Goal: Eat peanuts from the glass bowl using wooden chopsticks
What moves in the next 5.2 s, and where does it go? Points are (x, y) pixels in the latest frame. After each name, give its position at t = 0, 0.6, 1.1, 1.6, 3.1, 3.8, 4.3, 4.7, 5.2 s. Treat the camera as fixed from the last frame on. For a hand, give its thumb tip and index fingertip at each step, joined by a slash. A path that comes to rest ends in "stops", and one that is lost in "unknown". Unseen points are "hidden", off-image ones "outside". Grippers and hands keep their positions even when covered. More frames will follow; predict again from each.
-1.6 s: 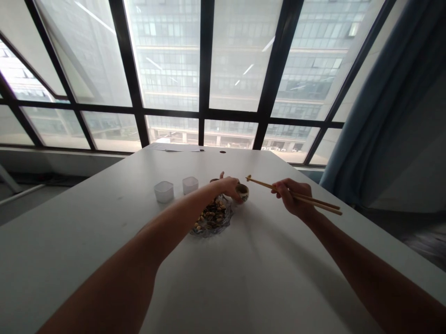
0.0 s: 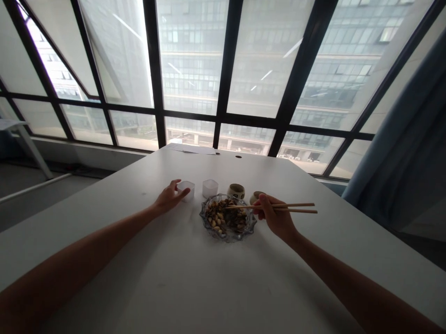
pair of wooden chopsticks: (272, 208) (269, 217) (267, 213) (271, 212) (273, 215) (271, 215) (271, 214) (272, 215) (274, 215)
small translucent plastic cup: (186, 190) (192, 192) (194, 193) (195, 194) (198, 195) (197, 196) (197, 195) (193, 194) (186, 193)
left hand: (189, 189)/(180, 181) (199, 196)/(190, 186) (199, 198)/(191, 187) (201, 199)/(192, 189) (200, 201)/(195, 187) (198, 203)/(199, 187) (197, 202)/(197, 186) (199, 199)/(192, 187) (197, 185)/(190, 170)
right hand: (260, 195)/(255, 207) (257, 205)/(255, 217) (252, 205)/(253, 219) (254, 203)/(255, 218) (269, 200)/(262, 211) (270, 200)/(262, 211) (269, 200)/(262, 210) (270, 200)/(262, 211) (273, 200)/(263, 210)

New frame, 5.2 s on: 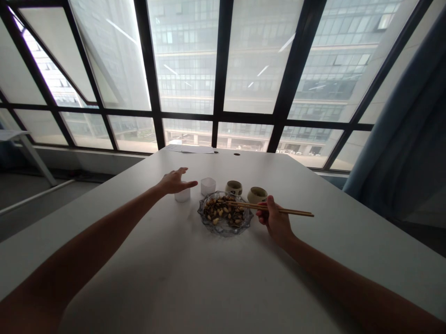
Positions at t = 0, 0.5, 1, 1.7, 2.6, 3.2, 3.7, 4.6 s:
pair of wooden chopsticks: (270, 209) (275, 210) (281, 206) (297, 195) (280, 205) (266, 213) (269, 208) (267, 211)
small translucent plastic cup: (208, 186) (213, 177) (208, 188) stops
green ceramic teacup: (234, 189) (234, 189) (234, 189) (239, 182) (235, 187) stops
left hand: (195, 183)/(188, 170) (210, 186)/(218, 167) (216, 188)/(208, 171) (238, 191)/(238, 175) (240, 190)/(230, 178) (189, 184)/(182, 178) (193, 196)/(183, 179) (195, 200)/(193, 185)
right hand: (269, 194)/(260, 205) (269, 198)/(258, 206) (279, 192)/(265, 200) (298, 181)/(282, 189) (264, 192)/(263, 213) (250, 204)/(249, 210) (255, 199)/(253, 207) (259, 197)/(255, 208)

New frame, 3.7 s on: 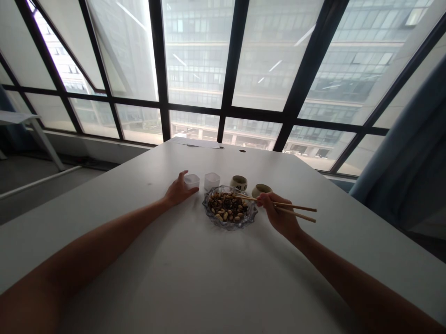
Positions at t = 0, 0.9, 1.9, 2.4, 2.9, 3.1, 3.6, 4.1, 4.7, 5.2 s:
pair of wooden chopsticks: (275, 205) (272, 209) (270, 210) (279, 206) (265, 217) (268, 213) (279, 203) (280, 211) (272, 225) (321, 187)
small translucent plastic cup: (212, 181) (212, 181) (212, 181) (212, 181) (212, 181) (212, 181) (212, 181) (217, 176) (215, 172) (211, 179)
left hand: (197, 189)/(188, 171) (199, 192)/(198, 177) (198, 193)/(196, 177) (198, 193)/(196, 177) (198, 193)/(196, 177) (198, 193)/(196, 176) (193, 187)/(184, 172) (217, 183)/(216, 166) (215, 180)/(215, 162) (244, 183)/(238, 169)
right hand: (261, 195)/(258, 203) (265, 194)/(259, 205) (262, 194)/(258, 211) (270, 190)/(263, 208) (250, 207)/(246, 219) (254, 199)/(251, 213) (277, 189)/(266, 199) (274, 198)/(262, 205) (258, 215)/(251, 219) (322, 168)/(304, 181)

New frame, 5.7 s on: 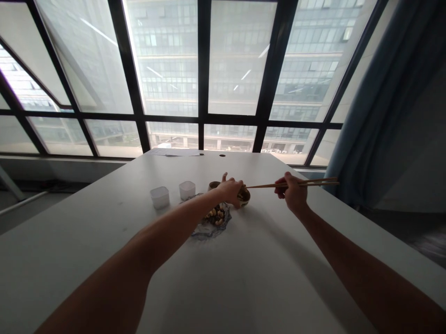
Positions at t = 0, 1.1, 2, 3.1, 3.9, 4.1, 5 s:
pair of wooden chopsticks: (291, 185) (243, 204) (246, 211) (243, 212) (240, 213) (238, 213) (235, 228)
small translucent plastic cup: (160, 197) (160, 197) (163, 196) (168, 203) stops
left hand: (241, 210)/(243, 187) (174, 184)/(169, 177) (176, 201)/(164, 186) (178, 208)/(175, 192) stops
right hand: (285, 169)/(278, 183) (224, 200)/(232, 213) (226, 204)/(235, 215) (238, 196)/(236, 211) (232, 203)/(233, 213) (229, 206)/(233, 215) (218, 221)/(220, 228)

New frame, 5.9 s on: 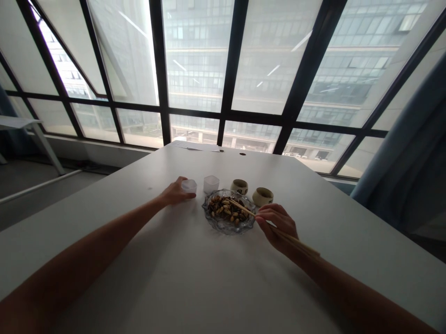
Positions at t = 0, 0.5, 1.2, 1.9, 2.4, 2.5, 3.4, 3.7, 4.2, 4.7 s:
pair of wooden chopsticks: (275, 227) (284, 210) (286, 210) (295, 206) (298, 202) (304, 202) (279, 212) (275, 221) (274, 215) (274, 208)
small translucent plastic cup: (211, 185) (214, 181) (219, 180) (217, 183) stops
left hand: (194, 195)/(187, 182) (219, 188)/(214, 171) (221, 186)/(220, 168) (244, 193)/(245, 176) (247, 196)/(243, 182) (248, 196)/(241, 183) (192, 184)/(183, 174) (198, 192)/(187, 180) (198, 193)/(189, 181) (198, 193)/(191, 182)
right hand: (257, 218)/(256, 222) (275, 196)/(268, 204) (276, 196)/(269, 205) (283, 192)/(278, 199) (292, 188)/(280, 196) (298, 186)/(283, 198) (263, 201)/(259, 210) (257, 211)/(256, 218) (259, 205)/(255, 209) (267, 197)/(258, 203)

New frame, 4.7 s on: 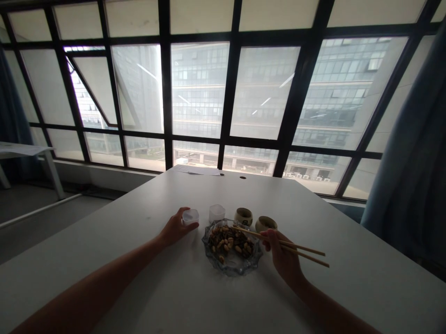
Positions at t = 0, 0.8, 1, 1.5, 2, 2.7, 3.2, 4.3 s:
pair of wooden chopsticks: (279, 243) (278, 252) (281, 253) (283, 249) (280, 247) (281, 248) (280, 249) (282, 257)
right hand: (269, 229)/(261, 235) (264, 240)/(261, 249) (265, 240)/(263, 250) (271, 236)/(263, 242) (268, 235)/(262, 244) (270, 234)/(263, 240) (267, 236)/(262, 242) (269, 243)/(265, 248)

